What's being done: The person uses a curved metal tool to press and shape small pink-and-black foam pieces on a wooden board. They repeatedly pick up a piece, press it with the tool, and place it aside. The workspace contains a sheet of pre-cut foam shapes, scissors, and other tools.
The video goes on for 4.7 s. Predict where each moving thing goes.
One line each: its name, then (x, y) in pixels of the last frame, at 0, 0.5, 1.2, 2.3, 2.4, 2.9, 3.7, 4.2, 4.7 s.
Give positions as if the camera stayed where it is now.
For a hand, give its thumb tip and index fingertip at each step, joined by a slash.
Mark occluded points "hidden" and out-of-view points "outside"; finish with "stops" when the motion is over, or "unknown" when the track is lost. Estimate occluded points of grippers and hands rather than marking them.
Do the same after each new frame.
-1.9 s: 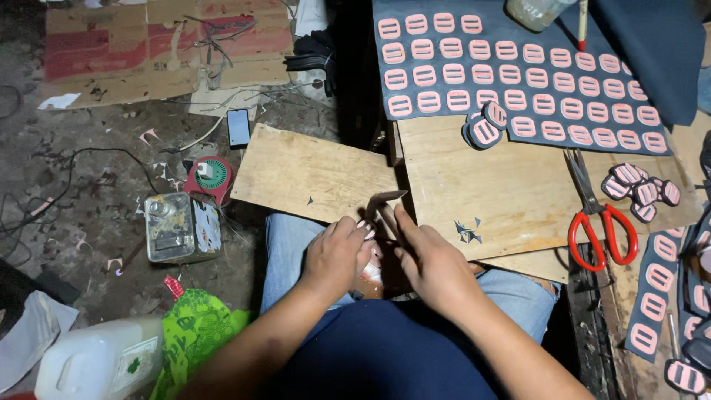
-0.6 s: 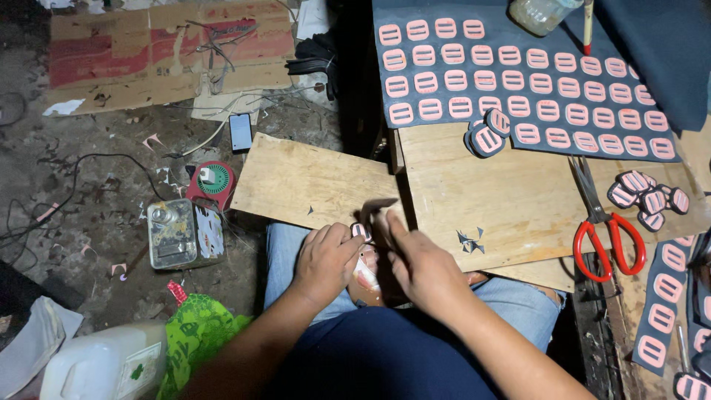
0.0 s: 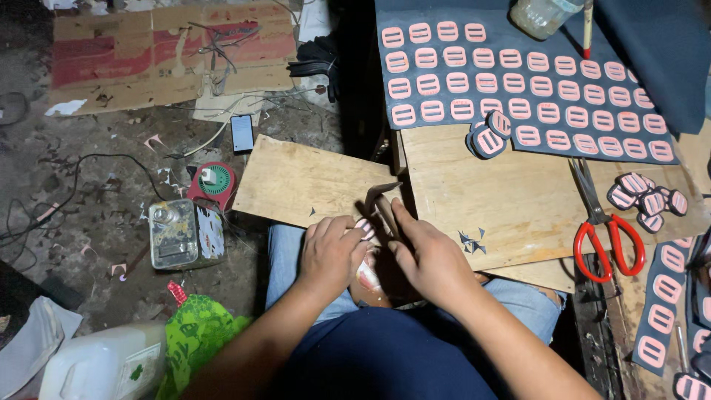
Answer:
curved metal hammer with wooden handle: (387, 213) (387, 228) (477, 220) (517, 232) (518, 224) (536, 214) (538, 222) stops
pink-and-black foam buckle piece: (364, 229) (371, 236) (369, 214) (399, 225) (401, 223) (425, 258) (624, 200) stops
pink-and-black foam buckle piece: (499, 123) (499, 123) (499, 123) (499, 123) (499, 123) (499, 123) (499, 123) (499, 130) (473, 186)
left hand: (365, 246)/(366, 232) (369, 254)/(371, 238) (361, 219)/(367, 220) (426, 221)/(430, 217) (430, 217)/(431, 210) (453, 247)/(452, 250) (397, 208)/(394, 200) (392, 203)/(390, 196) (405, 204)/(409, 201)
right hand: (395, 249)/(397, 199) (395, 259)/(391, 211) (471, 239)/(484, 201) (508, 265)/(524, 227) (510, 261)/(528, 222) (526, 251)/(541, 222) (598, 190)/(599, 188) (500, 129)/(519, 120) (503, 200)/(500, 179)

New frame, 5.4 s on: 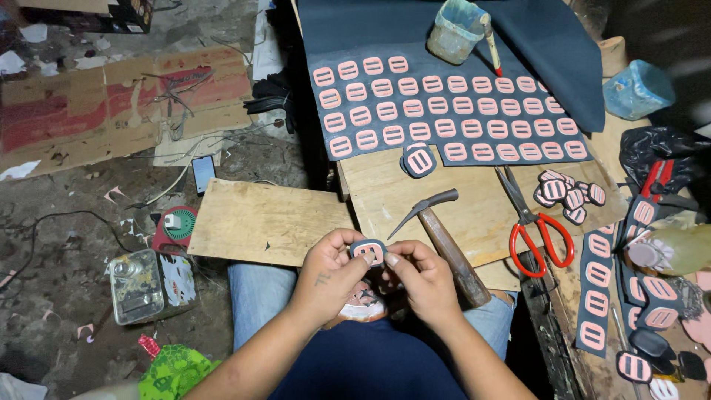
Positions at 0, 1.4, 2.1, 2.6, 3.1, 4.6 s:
curved metal hammer with wooden handle: (444, 241) (419, 219) (413, 196) (333, 117) (329, 126) (323, 130)
pink-and-black foam buckle piece: (368, 253) (341, 208) (351, 190) stops
left hand: (368, 257)/(368, 244) (336, 208)/(337, 201) (345, 185)/(346, 178) (349, 181)/(346, 179) (342, 183)/(340, 179) (341, 186)/(337, 185)
right hand: (391, 259)/(386, 255) (411, 262)/(427, 231) (432, 222)/(451, 193) (360, 167)/(375, 150) (358, 179)/(371, 163) (360, 178)/(367, 160)

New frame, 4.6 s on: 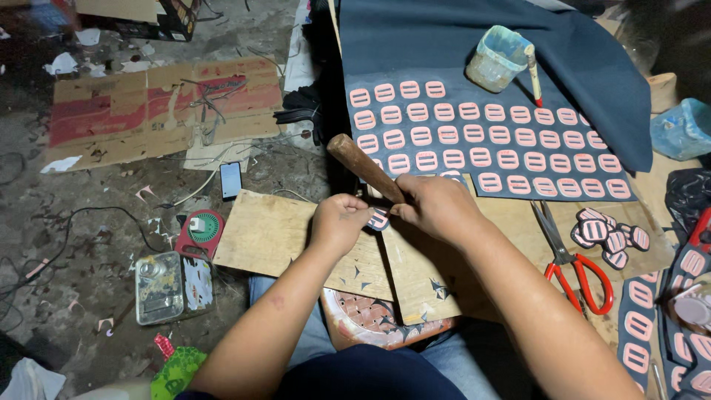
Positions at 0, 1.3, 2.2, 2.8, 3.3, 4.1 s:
curved metal hammer with wooden handle: (372, 174) (385, 176) (389, 173) (389, 169) (387, 164) (379, 169)
left hand: (371, 213)/(366, 211) (368, 229)/(367, 215) (365, 222)/(367, 220) (374, 212)/(369, 209) stops

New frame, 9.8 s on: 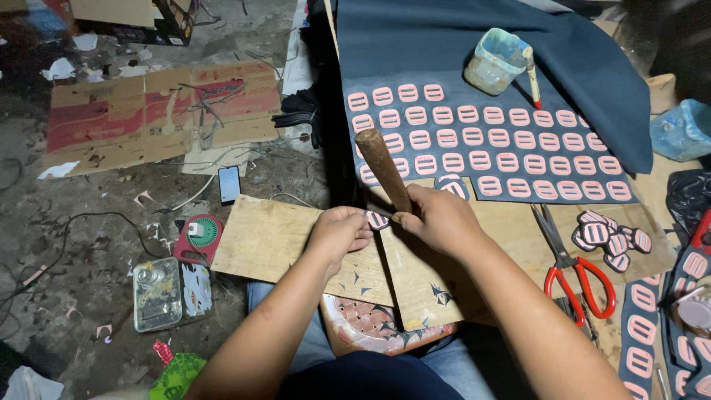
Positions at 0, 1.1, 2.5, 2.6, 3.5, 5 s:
curved metal hammer with wooden handle: (387, 174) (378, 175) (387, 170) (390, 170) (412, 184) (345, 311)
pink-and-black foam buckle piece: (377, 220) (379, 221) (375, 221) (375, 222) (374, 222) (329, 309)
left hand: (367, 216)/(369, 219) (371, 215)/(369, 216) (371, 214)/(367, 215) (370, 212)/(369, 215) (369, 224)/(365, 214) (332, 329)/(335, 317)
right hand: (397, 219)/(404, 203) (400, 215)/(405, 198) (398, 218)/(405, 201) (398, 218)/(404, 199) (411, 221)/(416, 211) (346, 327)/(350, 296)

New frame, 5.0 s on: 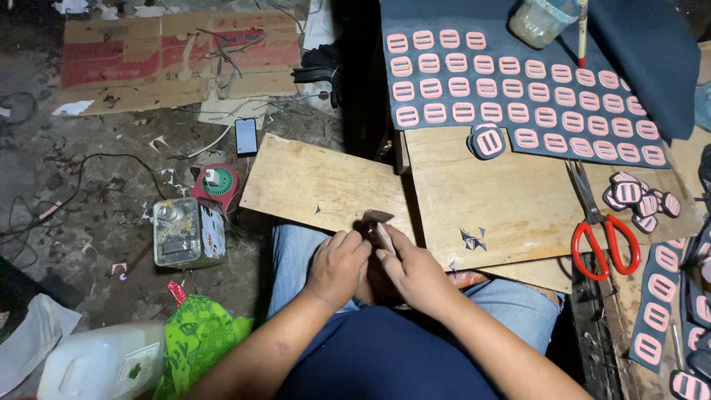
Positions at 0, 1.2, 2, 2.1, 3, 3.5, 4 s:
curved metal hammer with wooden handle: (383, 238) (397, 222) (405, 226) (407, 223) (436, 228) (485, 231) (531, 216)
pink-and-black foam buckle piece: (366, 237) (366, 224) (365, 222) (361, 222) (362, 227) (398, 217) (416, 230)
left hand: (367, 256)/(372, 244) (370, 241)/(366, 228) (364, 235)/(364, 224) (363, 235)/(360, 222) (362, 234)/(359, 226) (395, 214)/(397, 220) (423, 232)/(422, 234)
right hand: (385, 251)/(387, 225) (395, 237)/(392, 213) (396, 240)/(393, 234) (397, 238)/(396, 231) (424, 250)/(422, 237) (468, 239)/(460, 223) (491, 237)/(481, 216)

